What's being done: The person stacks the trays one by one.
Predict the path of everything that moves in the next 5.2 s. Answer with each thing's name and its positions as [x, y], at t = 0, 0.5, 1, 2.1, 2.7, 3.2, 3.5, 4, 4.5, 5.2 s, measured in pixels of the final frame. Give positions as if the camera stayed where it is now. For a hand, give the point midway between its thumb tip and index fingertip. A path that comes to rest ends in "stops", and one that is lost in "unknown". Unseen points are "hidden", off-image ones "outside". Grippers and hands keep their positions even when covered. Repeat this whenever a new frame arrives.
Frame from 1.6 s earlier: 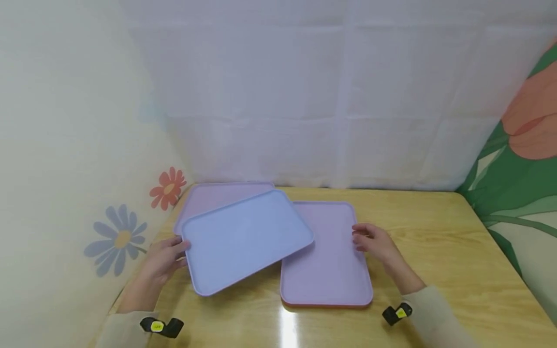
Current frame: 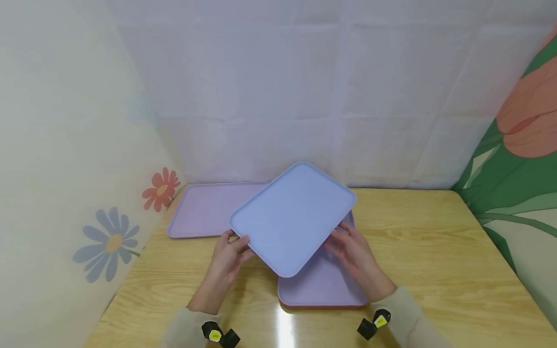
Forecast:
light blue tray: [293, 217] [302, 220] [310, 223] [316, 243] [319, 240] [320, 242] [320, 243] [321, 245] stops
left hand: [228, 232] [241, 239] [248, 239] [257, 224] [261, 224] [262, 225] [262, 226] [263, 227] [265, 229] [264, 233]
right hand: [315, 225] [322, 224] [332, 223] [334, 226] [336, 222] [336, 223] [336, 224] [336, 226] [336, 228] [336, 231]

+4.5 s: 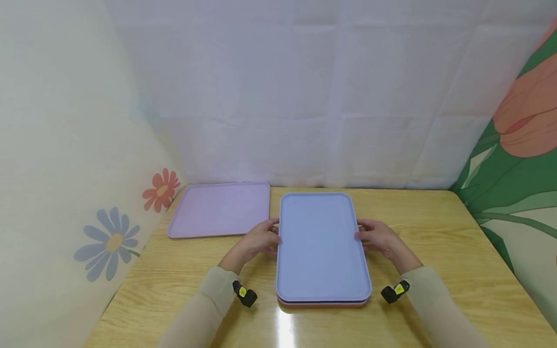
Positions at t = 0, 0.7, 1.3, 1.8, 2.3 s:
left hand: [264, 229] [264, 233] [259, 231] [218, 217] [180, 206]

